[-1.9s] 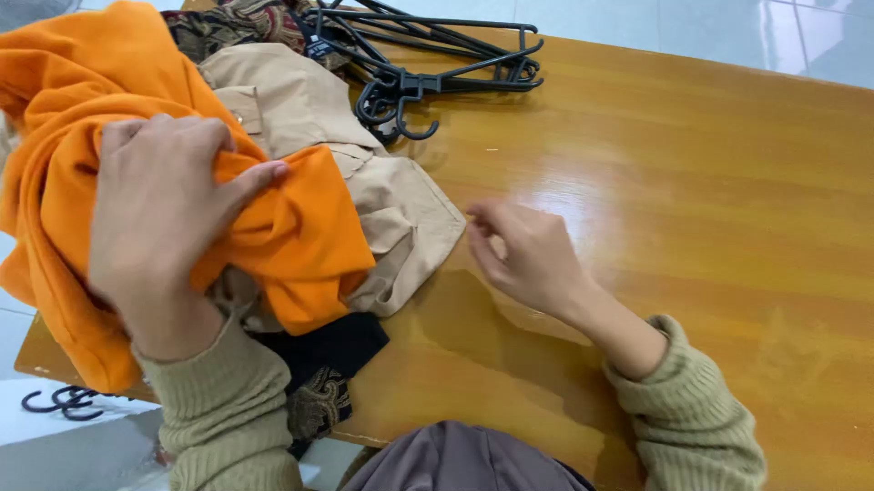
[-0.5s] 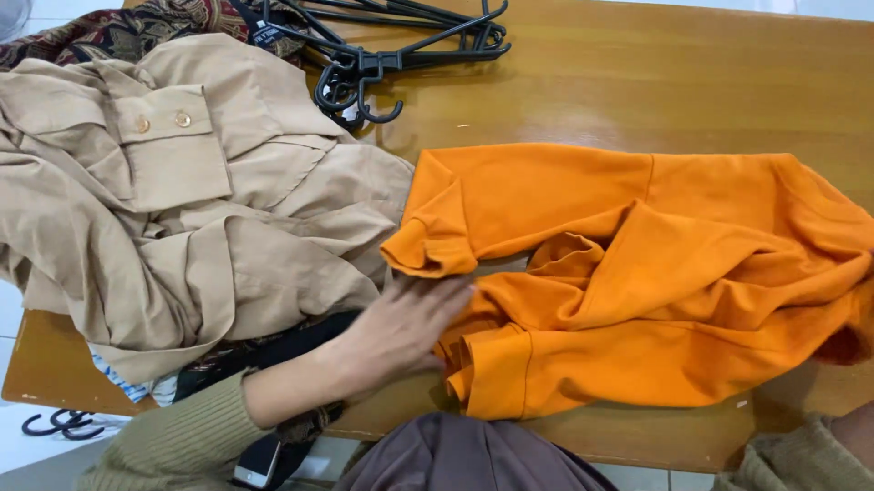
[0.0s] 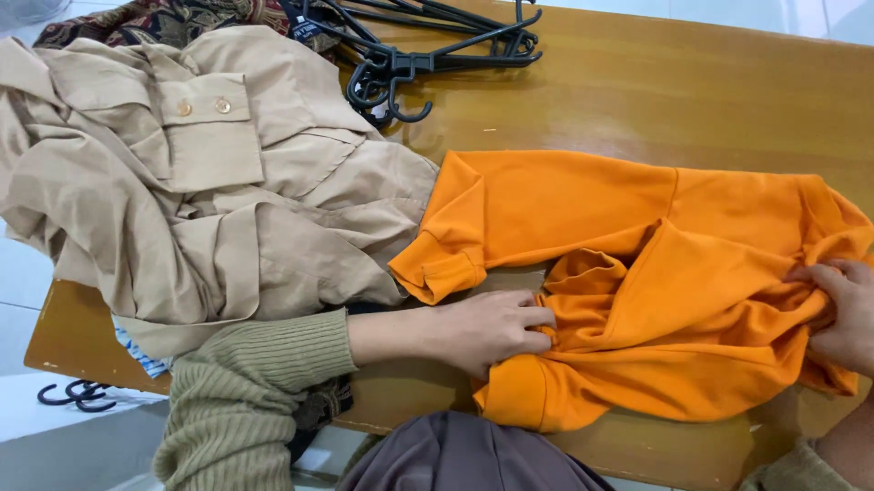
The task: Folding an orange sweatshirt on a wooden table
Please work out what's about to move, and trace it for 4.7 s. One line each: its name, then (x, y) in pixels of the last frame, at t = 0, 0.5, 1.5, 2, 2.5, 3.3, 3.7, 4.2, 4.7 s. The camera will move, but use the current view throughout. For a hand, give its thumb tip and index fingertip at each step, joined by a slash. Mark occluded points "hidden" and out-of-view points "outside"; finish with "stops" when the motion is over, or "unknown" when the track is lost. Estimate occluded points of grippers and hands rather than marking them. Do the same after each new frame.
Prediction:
orange sweatshirt: (662, 286) (574, 278) (582, 332) (625, 278) (642, 167) (648, 191) (623, 200) (636, 249) (644, 260)
left hand: (510, 365)/(537, 348) (374, 277)/(441, 282) (447, 337)/(441, 278) (434, 170)/(450, 142) (508, 160)/(518, 141) (511, 303)/(525, 265) (450, 350)/(424, 329) (526, 226)/(506, 217) (492, 267)/(501, 253)
right hand: (787, 332)/(791, 278) (687, 379)/(676, 293) (788, 448)/(744, 397) unknown

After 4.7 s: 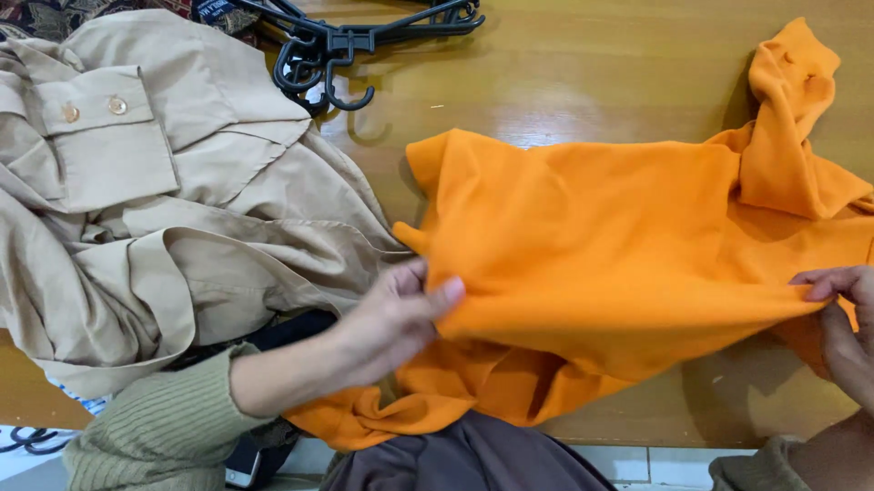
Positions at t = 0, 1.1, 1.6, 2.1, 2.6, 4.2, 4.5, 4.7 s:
orange sweatshirt: (615, 259) (568, 238) (558, 223) (648, 152) (620, 161) (620, 219) (628, 233) (624, 234)
left hand: (459, 289)/(468, 269) (548, 156)/(531, 167) (521, 149)/(494, 158) (597, 77)/(582, 21) (483, 214)/(493, 185) (394, 311)/(398, 311) (467, 224)/(437, 204) (505, 180)/(499, 129)
right hand: (819, 300)/(810, 294) (654, 166)/(640, 132) (668, 306)/(630, 265) outside (627, 212)/(646, 173) unknown

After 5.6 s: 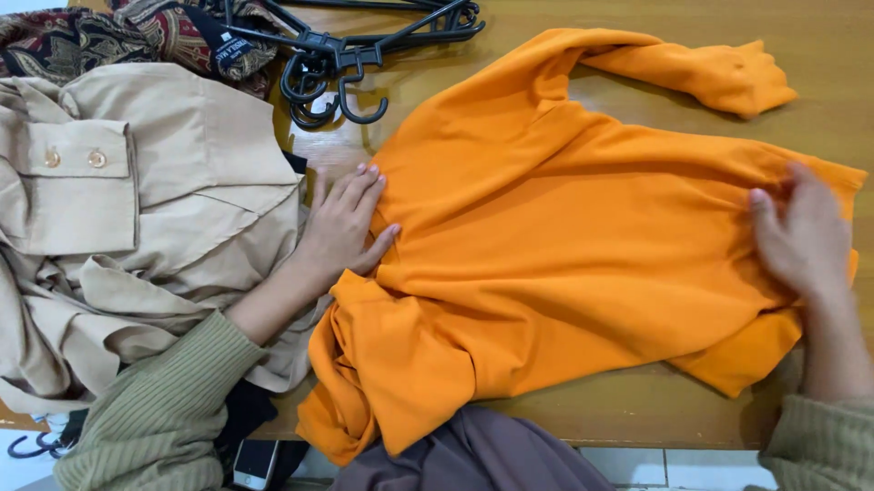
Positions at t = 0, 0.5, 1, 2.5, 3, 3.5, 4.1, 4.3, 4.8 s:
orange sweatshirt: (580, 245) (584, 244) (578, 191) (594, 180) (587, 195) (617, 223) (563, 233) (562, 224) (575, 241)
black plastic hanger: (358, 40) (358, 40) (358, 40) (358, 40) (358, 40) (358, 40) (358, 40) (358, 40) outside
left hand: (398, 223)/(381, 181) (456, 152)/(446, 140) (444, 118)/(423, 77) (460, 237)/(507, 204) (489, 302)/(511, 312) (485, 229)/(468, 176) (380, 284)/(412, 202) (439, 138)/(427, 90) (480, 169)/(480, 165)
right hand: (756, 196)/(794, 169) (829, 192)/(844, 166) (834, 69)/(853, 42) unknown

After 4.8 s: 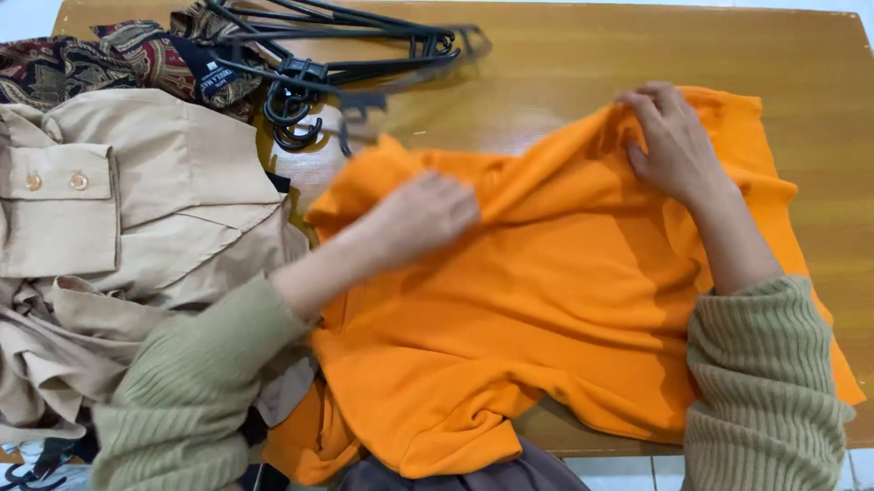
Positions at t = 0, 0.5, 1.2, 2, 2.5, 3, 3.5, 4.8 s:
orange sweatshirt: (560, 286) (561, 307) (556, 304) (561, 303) (538, 276) (534, 271) (572, 292) (545, 260)
black plastic hanger: (358, 82) (410, 141) (351, 59) (295, 82) stops
left hand: (463, 217)/(462, 214) (442, 173)/(446, 166) (347, 75)/(352, 62) (493, 177)/(478, 166) (343, 26)/(371, 9) (220, 36)/(218, 76) (534, 173)/(518, 155) (409, 178)/(428, 139)
right hand: (633, 140)/(621, 97) (658, 218)/(629, 210) (672, 259)/(653, 249) (679, 249)/(616, 195) (693, 267)/(655, 232) unknown

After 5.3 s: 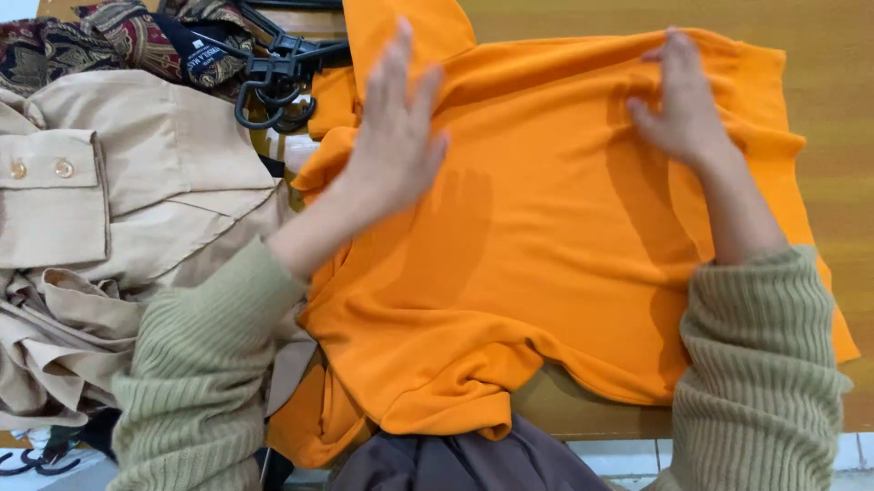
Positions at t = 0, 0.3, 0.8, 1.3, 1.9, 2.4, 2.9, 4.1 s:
orange sweatshirt: (546, 225) (539, 231) (537, 247) (544, 251) (542, 235) (533, 224) (532, 235) (529, 241)
left hand: (438, 127)/(432, 69) (439, 248)/(444, 192) (447, 319)/(456, 256) (434, 166)/(426, 127) (410, 84)/(401, 93) (382, 76)/(364, 65) (479, 298)/(473, 227) (478, 326)/(481, 247)
right hand: (636, 100)/(650, 54) (615, 167)/(639, 117) (625, 228)/(712, 177) (706, 115)/(729, 86) (744, 74)/(734, 56) (653, 92)/(699, 32) (620, 194)/(643, 135) (565, 252)/(567, 192)

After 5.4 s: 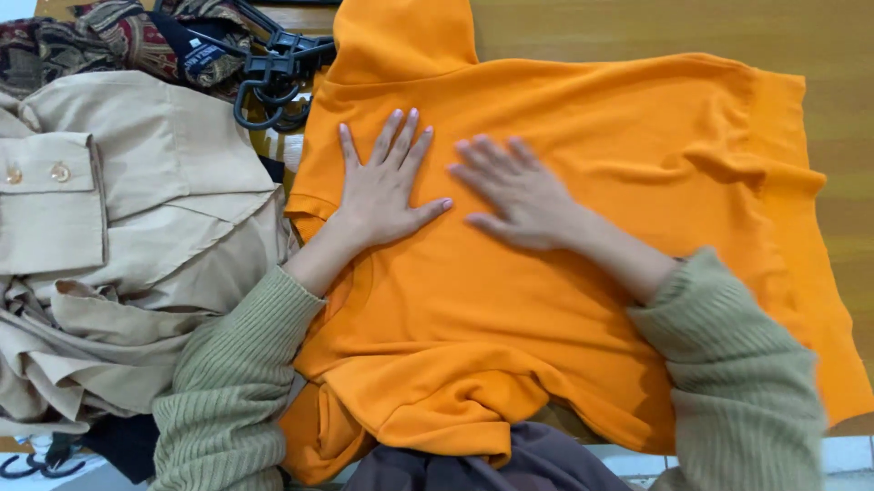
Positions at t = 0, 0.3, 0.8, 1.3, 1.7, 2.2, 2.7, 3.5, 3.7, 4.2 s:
left hand: (448, 202)/(429, 131) (449, 199)/(425, 123) (451, 199)/(428, 124) (474, 170)/(453, 112) (473, 162)/(449, 104) (528, 137)/(517, 75) (526, 122)/(506, 63) (472, 145)/(465, 84) (458, 213)/(449, 148) (418, 262)/(408, 178)
right hand: (470, 219)/(456, 164) (640, 133)/(675, 93) (623, 153)/(634, 103) (488, 198)/(499, 129) (586, 110)/(616, 65) (573, 123)/(586, 74) (572, 124)/(588, 71) (493, 201)/(487, 148) (495, 196)/(477, 151) (440, 285)/(413, 232)

